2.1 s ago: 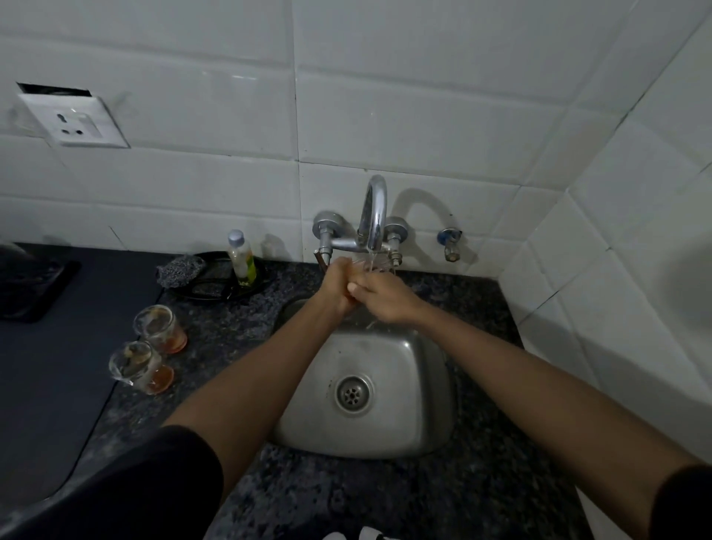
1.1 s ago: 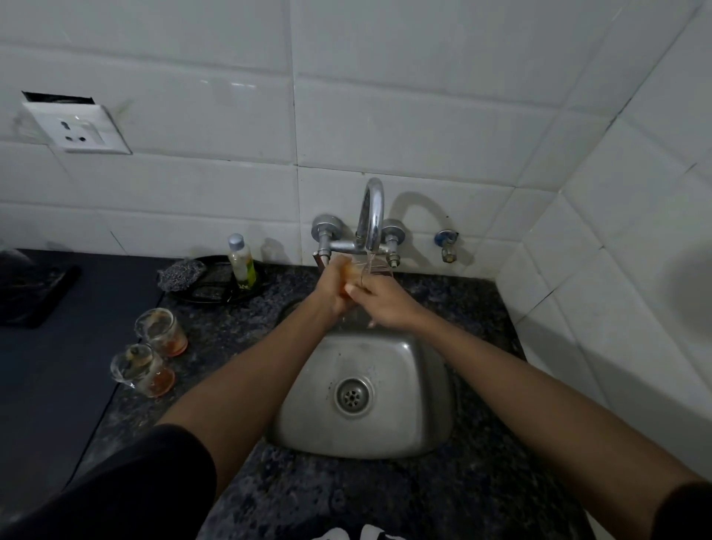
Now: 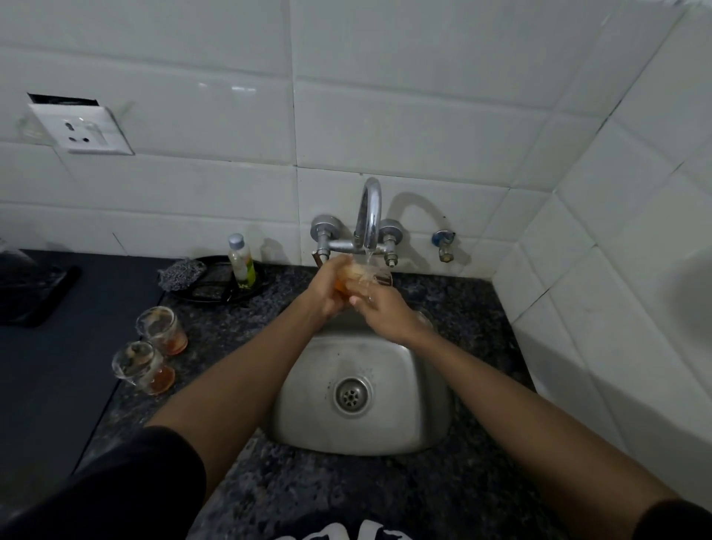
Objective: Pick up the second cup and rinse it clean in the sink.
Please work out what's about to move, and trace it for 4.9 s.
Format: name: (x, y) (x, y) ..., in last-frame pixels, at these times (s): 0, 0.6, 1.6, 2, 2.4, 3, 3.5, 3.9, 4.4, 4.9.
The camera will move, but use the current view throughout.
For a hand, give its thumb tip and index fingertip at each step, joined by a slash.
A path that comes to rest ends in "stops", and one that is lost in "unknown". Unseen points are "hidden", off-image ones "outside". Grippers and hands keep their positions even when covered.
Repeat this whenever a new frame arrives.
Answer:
ribbed clear drinking glass: (363, 278) (356, 293) (357, 296) (353, 303) (352, 298) (355, 290) (356, 293) (354, 289) (356, 290) (360, 299)
left hand: (354, 260)/(364, 268) (353, 267)/(341, 266) (351, 266)/(352, 277) (351, 271)/(366, 288) (345, 267)/(363, 282) (343, 261)/(366, 274) (350, 256)/(368, 273) (353, 258)/(371, 267) (346, 255)/(371, 269) (355, 261)/(367, 277)
right hand: (352, 298)/(343, 282) (360, 304)/(355, 313) (360, 294)/(356, 273) (359, 307)/(348, 278) (355, 294)/(346, 279) (360, 283)/(354, 267) (356, 293)/(345, 272) (355, 282)/(350, 264) (364, 278)/(359, 263) (360, 298)/(352, 275)

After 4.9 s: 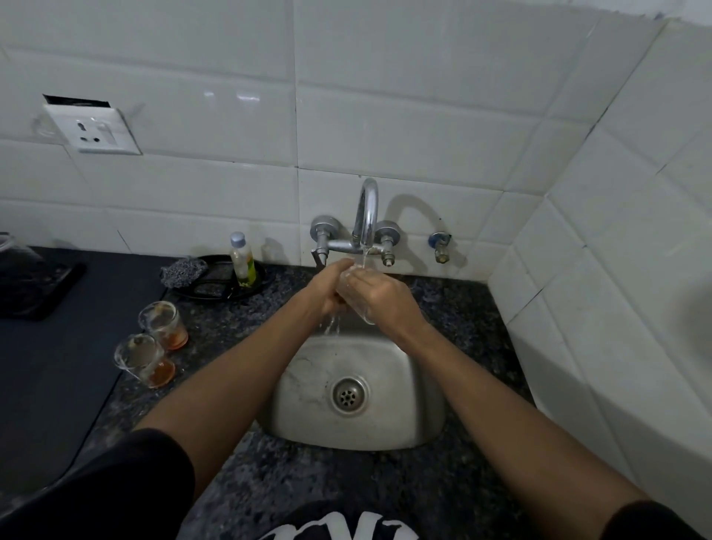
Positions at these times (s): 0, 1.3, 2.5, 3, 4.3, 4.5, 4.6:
ribbed clear drinking glass: (357, 295) (376, 283) (376, 289) (370, 288) (364, 292) (360, 280) (363, 278)
left hand: (352, 259)/(364, 274) (355, 289)/(364, 258) (359, 299)/(368, 265) (362, 300)/(366, 265) (360, 269)/(372, 283) (353, 274)/(375, 273) (356, 272)/(373, 272)
right hand: (357, 295)/(349, 272) (369, 288)/(383, 269) (367, 289)/(381, 272) (365, 305)/(373, 269) (368, 314)/(361, 268) (374, 294)/(365, 277) (373, 298)/(365, 285)

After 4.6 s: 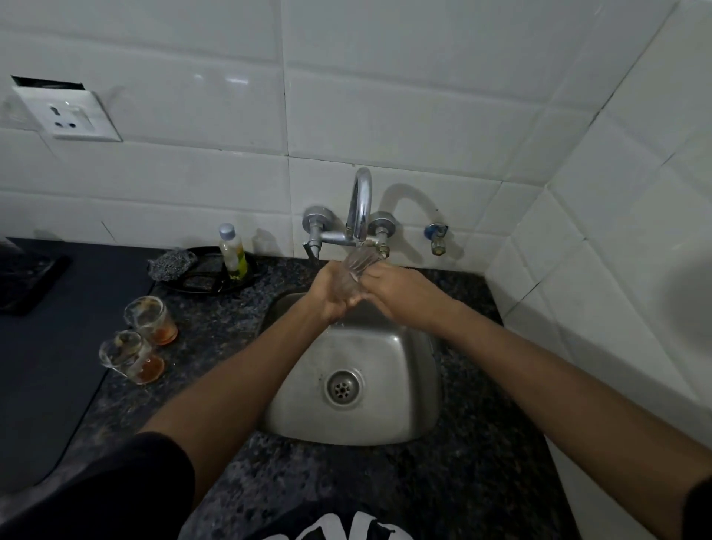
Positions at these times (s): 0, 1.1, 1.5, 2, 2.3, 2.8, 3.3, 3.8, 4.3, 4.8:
ribbed clear drinking glass: (357, 272) (354, 278) (351, 281) (348, 289) (347, 284) stops
left hand: (349, 265)/(367, 266) (337, 277)/(357, 276) (339, 281)/(356, 283) (339, 279)/(359, 286) (336, 274)/(358, 279) (339, 276)/(356, 277) (335, 274)/(354, 278) (339, 268)/(358, 273) (341, 266)/(361, 271) (337, 271)/(357, 276)
right hand: (366, 293)/(359, 279) (346, 302)/(358, 299) (354, 304)/(355, 294) (367, 297)/(359, 293) (369, 292)/(361, 288) (363, 293)/(357, 288) (354, 300)/(354, 289) (367, 291)/(359, 290) (366, 294)/(362, 290) (354, 301)/(348, 299)

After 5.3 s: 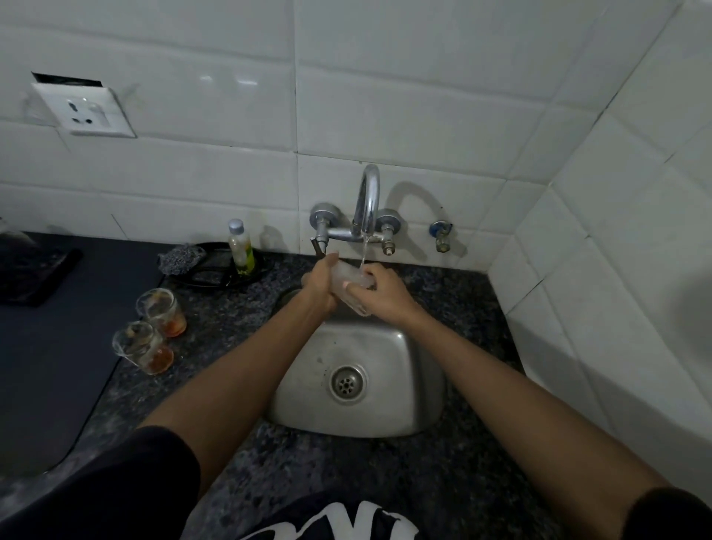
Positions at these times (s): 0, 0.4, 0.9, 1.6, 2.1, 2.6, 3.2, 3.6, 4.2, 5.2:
ribbed clear drinking glass: (353, 286) (351, 285) (358, 286) (360, 280) (362, 277) (361, 280) (363, 281) (362, 282) (353, 288) (289, 329)
left hand: (343, 254)/(338, 271) (359, 255)/(345, 258) (328, 248)/(314, 243) (324, 249)/(319, 248) (325, 251)/(320, 248) (325, 260)/(318, 252) (326, 255)/(318, 251) (325, 252)/(317, 251) (331, 268)/(320, 254) (295, 341)/(280, 315)
right hand: (345, 285)/(358, 275) (333, 298)/(345, 290) (342, 295)/(364, 268) (343, 290)/(361, 263) (342, 285)/(363, 256) (341, 289)/(364, 261) (342, 289)/(366, 264) (342, 289)/(367, 264) (338, 286)/(363, 266) (293, 353)/(282, 314)

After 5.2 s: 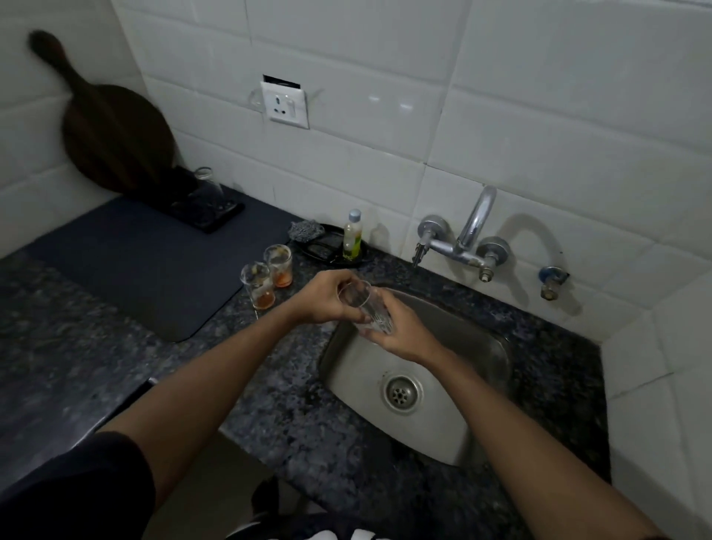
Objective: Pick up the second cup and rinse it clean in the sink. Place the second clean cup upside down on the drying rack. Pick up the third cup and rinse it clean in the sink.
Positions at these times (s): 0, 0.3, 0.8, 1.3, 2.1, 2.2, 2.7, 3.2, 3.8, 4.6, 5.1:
ribbed clear drinking glass: (366, 307) (323, 283) (236, 228) (209, 205) (201, 205) (199, 202) (192, 199) stops
clear drinking glass with orange residue: (259, 286) (259, 286) (259, 286) (259, 286) (259, 286) (259, 286) (259, 286) (259, 286) (254, 287) (346, 289) (446, 290)
left hand: (367, 318)/(363, 293) (320, 291)/(313, 268) (207, 225)/(207, 206) (173, 221)/(167, 212) (173, 230)/(159, 219) (173, 230)/(159, 219) (173, 229)/(159, 219) (179, 239)/(166, 229) (230, 305)/(222, 287) (301, 314)/(298, 295) (427, 268)/(412, 259)
right hand: (362, 330)/(365, 294) (318, 307)/(324, 277) (214, 239)/(235, 217) (186, 206)/(205, 193) (190, 203)/(193, 185) (187, 202)/(189, 183) (182, 196)/(176, 174) (183, 189)/(186, 166) (245, 302)/(237, 269) (327, 292)/(354, 273) (428, 277)/(463, 267)

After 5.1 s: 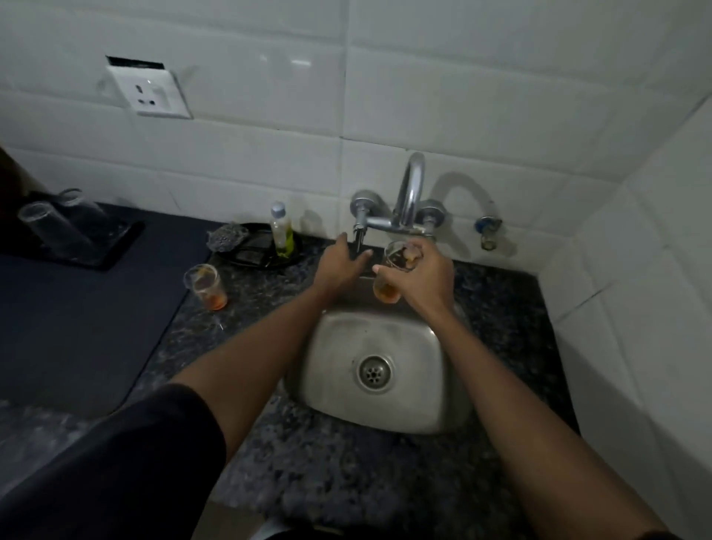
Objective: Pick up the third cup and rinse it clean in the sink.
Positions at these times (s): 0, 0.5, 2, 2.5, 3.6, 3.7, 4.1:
clear drinking glass with orange residue: (395, 272) (392, 257) (391, 249) stops
left hand: (370, 252)/(351, 245) (357, 232)/(355, 246) (381, 241)/(393, 245) (384, 242)/(392, 250) (384, 227)/(401, 240) stops
right hand: (374, 266)/(406, 245) (373, 249)/(408, 229) (383, 262)/(382, 257) (377, 260)/(375, 259) (385, 266)/(384, 256) stops

